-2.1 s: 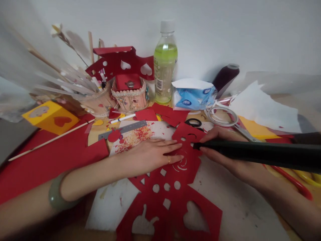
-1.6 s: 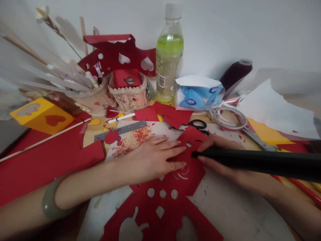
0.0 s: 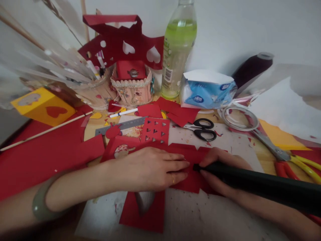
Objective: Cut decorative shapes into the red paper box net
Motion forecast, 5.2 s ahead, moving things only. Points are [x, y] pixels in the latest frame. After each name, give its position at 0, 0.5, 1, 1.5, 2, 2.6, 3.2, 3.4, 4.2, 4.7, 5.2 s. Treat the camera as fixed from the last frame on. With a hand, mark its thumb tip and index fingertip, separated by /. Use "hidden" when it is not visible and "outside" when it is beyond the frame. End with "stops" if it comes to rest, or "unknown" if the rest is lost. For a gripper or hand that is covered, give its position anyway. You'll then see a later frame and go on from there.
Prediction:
red paper box net with cutouts: [173, 184] [174, 185] [174, 186] [174, 186] [174, 186] [174, 186] [176, 186] [155, 198] [174, 198] [175, 186] [184, 176]
black utility knife: [261, 187] [262, 191] [259, 193] [257, 195] [254, 199] [251, 198] outside outside outside [265, 164] [236, 163]
left hand: [173, 177]/[185, 176] [172, 178]/[186, 177] [173, 176]/[186, 176] [175, 177]/[186, 177] [175, 175]/[186, 176] [172, 177]/[186, 177] [174, 185]/[188, 175] [176, 185]/[181, 165] [171, 165]/[180, 159] [178, 162]/[180, 154] [179, 164]/[183, 154]
right hand: [200, 170]/[203, 173] [200, 173]/[201, 175] [199, 173]/[201, 176] [200, 176]/[201, 179] [203, 176]/[204, 180] [203, 177]/[203, 180] [266, 140]/[280, 139] [252, 154]/[261, 150] [214, 120]/[220, 119] [197, 150]/[196, 147] [195, 151]/[193, 152]

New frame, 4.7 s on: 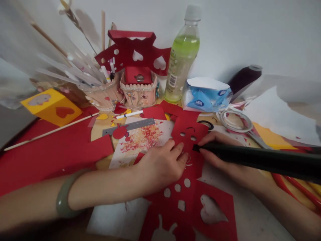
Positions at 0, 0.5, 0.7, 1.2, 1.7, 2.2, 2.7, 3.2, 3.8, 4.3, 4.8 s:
red paper box net with cutouts: [182, 183] [190, 173] [190, 173] [190, 174] [190, 173] [189, 174] [189, 175] [185, 176] [190, 184] [192, 180] [192, 181]
black utility knife: [261, 158] [236, 159] [234, 159] [232, 161] [231, 162] [231, 168] [231, 170] [235, 168] [252, 161] [241, 170] [244, 171]
left hand: [183, 160]/[184, 153] [184, 162]/[187, 153] [184, 162]/[187, 153] [184, 163]/[187, 152] [184, 163]/[187, 153] [184, 163]/[188, 152] [182, 163]/[189, 151] [184, 158]/[187, 152] [185, 163]/[190, 159] stops
right hand: [201, 149]/[200, 146] [198, 150]/[197, 151] [197, 150]/[197, 151] [197, 151]/[196, 150] [196, 151]/[195, 151] [199, 156]/[198, 155] [199, 156]/[199, 156] [198, 156]/[199, 155] [198, 153]/[197, 152] [200, 158]/[200, 158] [201, 157]/[201, 157]

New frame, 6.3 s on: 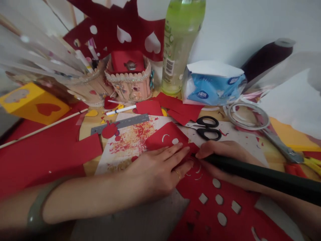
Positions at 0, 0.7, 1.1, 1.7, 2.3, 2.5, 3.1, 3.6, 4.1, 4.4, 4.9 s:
red paper box net with cutouts: [207, 185] [208, 187] [207, 187] [209, 187] [202, 191] [199, 189] [196, 189] [195, 188] [198, 189] [206, 189] [199, 187]
black utility knife: [261, 176] [256, 178] [256, 178] [267, 154] [268, 178] [256, 188] [244, 186] [239, 189] [251, 192] [279, 186] [260, 194]
left hand: [182, 170]/[190, 162] [182, 169]/[190, 161] [180, 169]/[191, 161] [180, 170]/[191, 162] [171, 155]/[175, 161] [174, 161]/[176, 163] [178, 163]/[171, 159] [179, 162]/[174, 159] [177, 151]/[182, 150] [171, 156]/[180, 158] [180, 163]/[173, 155]
right hand: [202, 162]/[201, 163] [204, 162]/[204, 166] [206, 163]/[207, 167] [217, 148]/[221, 148] [199, 161]/[199, 161] [194, 162]/[194, 164] [195, 165]/[192, 167] [195, 166]/[194, 170] [196, 168]/[192, 168] [191, 169]/[190, 166] [194, 165]/[193, 166]

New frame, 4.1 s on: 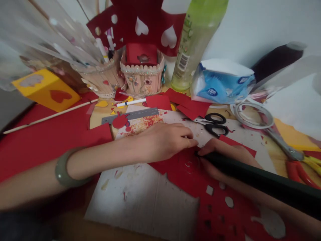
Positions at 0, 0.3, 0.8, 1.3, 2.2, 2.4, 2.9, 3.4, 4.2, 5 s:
red paper box net with cutouts: [207, 179] [215, 179] [208, 177] [206, 178] [205, 152] stops
black utility knife: [261, 181] [290, 173] [269, 183] [260, 180] [284, 198] [274, 196] [262, 198] [262, 199] [264, 190] [263, 190]
left hand: [187, 143]/[191, 144] [181, 148]/[189, 151] [190, 155]/[182, 148] [191, 155]/[183, 149] [189, 168]/[180, 171] [191, 169]/[183, 171] [190, 168]/[184, 172] [189, 170]/[184, 174] [186, 170]/[182, 175] [186, 171]/[183, 175]
right hand: [205, 160]/[202, 159] [202, 159]/[201, 157] [203, 157]/[202, 158] [204, 157]/[204, 158] [208, 162]/[209, 160] [207, 164]/[207, 164] [206, 165]/[206, 166] [205, 166]/[206, 167] [206, 164]/[206, 164] [206, 163]/[205, 163]

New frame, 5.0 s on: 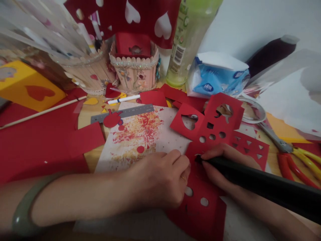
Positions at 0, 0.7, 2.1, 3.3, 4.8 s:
red paper box net with cutouts: [201, 148] [205, 148] [214, 166] [233, 168] hidden
black utility knife: [261, 185] [296, 179] [301, 188] outside hidden
left hand: [184, 169]/[181, 173] [200, 170]/[187, 164] [190, 134]/[182, 134] [189, 171]/[192, 140] unknown
right hand: [203, 160]/[203, 160] [213, 152]/[211, 151] [210, 150]/[211, 147] [306, 135]/[309, 130] unknown

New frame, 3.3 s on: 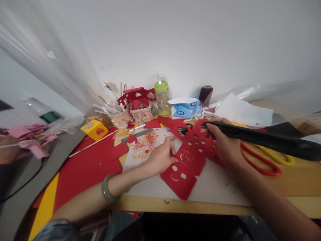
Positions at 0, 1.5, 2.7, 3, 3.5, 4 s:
red paper box net with cutouts: [193, 149] [192, 164] [193, 154] [192, 154] [191, 151] [193, 153]
black utility knife: [261, 139] [276, 154] [225, 125] [220, 127] [217, 128] [232, 143]
left hand: [176, 160]/[175, 142] [173, 130]/[175, 132] [172, 158]/[177, 155] [170, 155]/[175, 153] [174, 162]/[179, 159] [174, 167]/[180, 164]
right hand: [208, 124]/[209, 122] [222, 119]/[224, 111] [198, 125]/[199, 126] [194, 130]/[193, 131] [191, 131]/[192, 131] [203, 127]/[205, 124]

